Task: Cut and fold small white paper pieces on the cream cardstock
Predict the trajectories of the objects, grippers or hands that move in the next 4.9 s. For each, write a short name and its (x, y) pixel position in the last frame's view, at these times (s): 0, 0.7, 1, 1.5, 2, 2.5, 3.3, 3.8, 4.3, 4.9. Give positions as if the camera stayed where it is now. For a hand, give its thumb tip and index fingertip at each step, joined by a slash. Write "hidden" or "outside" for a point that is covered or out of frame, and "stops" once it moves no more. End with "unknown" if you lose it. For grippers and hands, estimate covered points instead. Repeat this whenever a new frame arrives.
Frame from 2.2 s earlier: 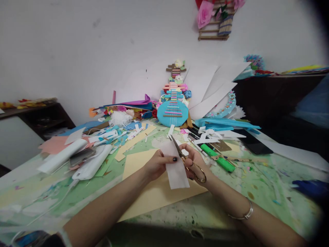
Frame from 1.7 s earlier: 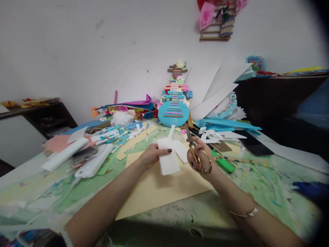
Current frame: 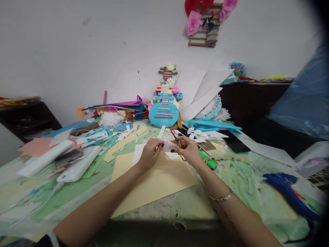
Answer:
gold-handled scissors: (179, 145) (184, 141) (180, 141) (184, 142) (185, 143) (188, 141) (173, 153) (168, 159) stops
white paper piece: (169, 146) (163, 156) (162, 158) (164, 157) (164, 152) (163, 147) (147, 142) (144, 139) (148, 143) (150, 143)
left hand: (162, 145)/(166, 145) (163, 143)/(161, 147) (164, 146)/(161, 150) (167, 150)/(163, 154) (163, 150)/(160, 150) (146, 135)/(148, 138) (150, 138)/(149, 135) (146, 136)/(145, 133) (151, 138)/(150, 136) (158, 146)/(156, 139)
right hand: (171, 149)/(175, 143) (175, 141)/(179, 140) (171, 148)/(177, 145) (175, 145)/(182, 143) (174, 146)/(182, 144) (178, 142)/(185, 141) (168, 148)/(168, 154) (169, 150)/(164, 173) (168, 152)/(161, 169) (168, 150)/(161, 166)

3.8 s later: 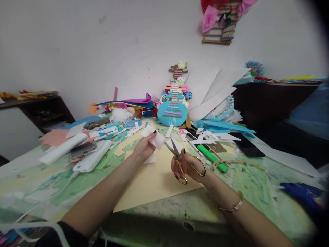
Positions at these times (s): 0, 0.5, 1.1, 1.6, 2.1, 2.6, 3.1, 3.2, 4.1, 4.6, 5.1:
white paper piece: (154, 137) (158, 140) (160, 141) (159, 138) (160, 139) (164, 143) (162, 143) (162, 143) (165, 148) stops
left hand: (156, 133)/(155, 130) (161, 136)/(160, 133) (168, 145)/(166, 137) (168, 142)/(166, 135) (169, 145)/(167, 136) (172, 149)/(171, 141) (169, 147)/(170, 139) (166, 143)/(168, 138) (170, 146)/(170, 142) (170, 147)/(171, 144) (166, 141)/(166, 140)
right hand: (181, 150)/(174, 171) (179, 151)/(172, 167) (180, 149)/(172, 165) (180, 152)/(172, 164) (183, 149)/(172, 156) (183, 151)/(175, 153) (182, 154)/(176, 155) (182, 154)/(176, 155) (184, 152)/(173, 155) (184, 156)/(176, 153) (184, 153)/(175, 153)

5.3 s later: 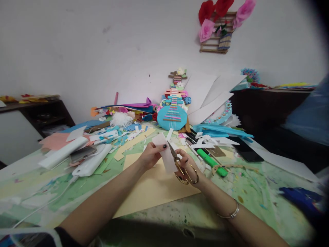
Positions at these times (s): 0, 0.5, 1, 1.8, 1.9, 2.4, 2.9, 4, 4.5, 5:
gold-handled scissors: (178, 163) (179, 162) (181, 162) (180, 161) (180, 161) (180, 160) (188, 152) (196, 147) (191, 148) (187, 150)
white paper piece: (165, 153) (167, 155) (171, 159) (170, 159) (170, 159) (173, 163) (161, 154) (148, 153) stops
white paper piece: hidden hidden hidden hidden hidden hidden (176, 152) (178, 145) (177, 155) (173, 160)
left hand: (167, 146)/(167, 145) (168, 147)/(168, 145) (172, 152)/(172, 150) (171, 151)/(171, 149) (172, 152)/(172, 149) (174, 156)/(175, 153) (165, 148)/(164, 146) (173, 146)/(173, 147) (175, 146)/(176, 147) (176, 150)/(181, 152)
right hand: (185, 157)/(175, 157) (184, 156)/(173, 158) (184, 158)/(176, 156) (184, 154)/(174, 155) (184, 154)/(174, 156) (183, 155)/(176, 155) (193, 144)/(186, 148) (189, 143)/(192, 143) (182, 151)/(187, 147) (177, 155)/(183, 150)

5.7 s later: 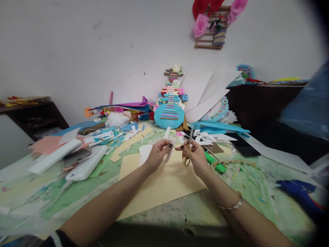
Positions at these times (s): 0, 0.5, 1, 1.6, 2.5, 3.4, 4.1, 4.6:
gold-handled scissors: (189, 146) (189, 147) (189, 147) (195, 142) (188, 146) (175, 161) (178, 160) (177, 164)
white paper piece: (168, 152) (173, 153) (173, 151) (173, 149) (172, 152) (156, 140) (157, 142) (156, 143)
left hand: (174, 146)/(174, 147) (174, 150)/(170, 146) (175, 153)/(174, 148) (173, 149)/(171, 149) (177, 154)/(176, 151) (159, 139)/(159, 136) (160, 141)/(161, 138) (157, 140)/(157, 138)
right hand: (180, 146)/(186, 146) (177, 151)/(184, 150) (178, 150)/(184, 148) (184, 144)/(190, 143) (178, 149)/(182, 145) (178, 153)/(168, 173) (179, 150)/(169, 168) (180, 153)/(170, 175)

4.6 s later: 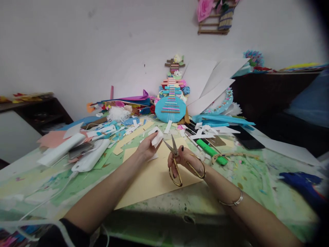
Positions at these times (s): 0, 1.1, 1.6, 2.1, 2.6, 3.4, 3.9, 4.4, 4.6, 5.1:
gold-handled scissors: (177, 156) (177, 151) stops
white paper piece: (156, 137) (161, 136) (160, 135) (160, 135) (158, 133) (159, 134) (162, 138) (163, 137) (164, 138) (163, 141)
left hand: (158, 133)/(158, 131) (169, 139)/(166, 134) (168, 138)/(166, 133) (168, 138)/(166, 133) (166, 137)/(164, 132) (168, 139)/(166, 134) (172, 145)/(170, 138) (172, 145)/(171, 139) (166, 136)/(167, 134) (166, 135)/(167, 134)
right hand: (180, 145)/(170, 167) (177, 149)/(172, 152) (176, 149)/(174, 148) (177, 149)/(174, 148) (174, 150)/(174, 147) (181, 145)/(174, 153) (178, 147)/(175, 147) (176, 149)/(175, 147) (176, 147)/(174, 147) (179, 147)/(172, 148)

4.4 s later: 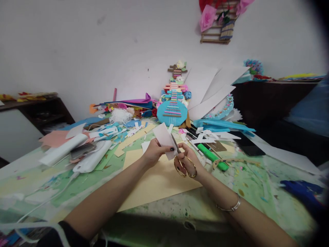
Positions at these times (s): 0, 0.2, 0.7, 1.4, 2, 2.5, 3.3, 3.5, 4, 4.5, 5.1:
white paper piece: (165, 141) (166, 142) (165, 145) (168, 148) (169, 149) (168, 149) (172, 154) (172, 154) (171, 154) (170, 154) (172, 157)
left hand: (174, 149)/(173, 143) (169, 140)/(169, 138) (169, 139)/(169, 138) (171, 142)/(171, 140) (172, 143)/(171, 141) (169, 139)/(169, 138) (173, 143)/(172, 143) (173, 143)/(172, 143) (172, 143)/(172, 143) (173, 144)/(173, 145) (175, 147)/(175, 148)
right hand: (178, 152)/(177, 151) (178, 151)/(176, 151) (182, 151)/(174, 152) (180, 151)/(177, 150) (182, 150)/(174, 151) (181, 151)/(174, 151) (180, 151)/(176, 148) (181, 151)/(177, 149) (181, 148)/(177, 148) (185, 148)/(176, 149) (183, 150)/(178, 148)

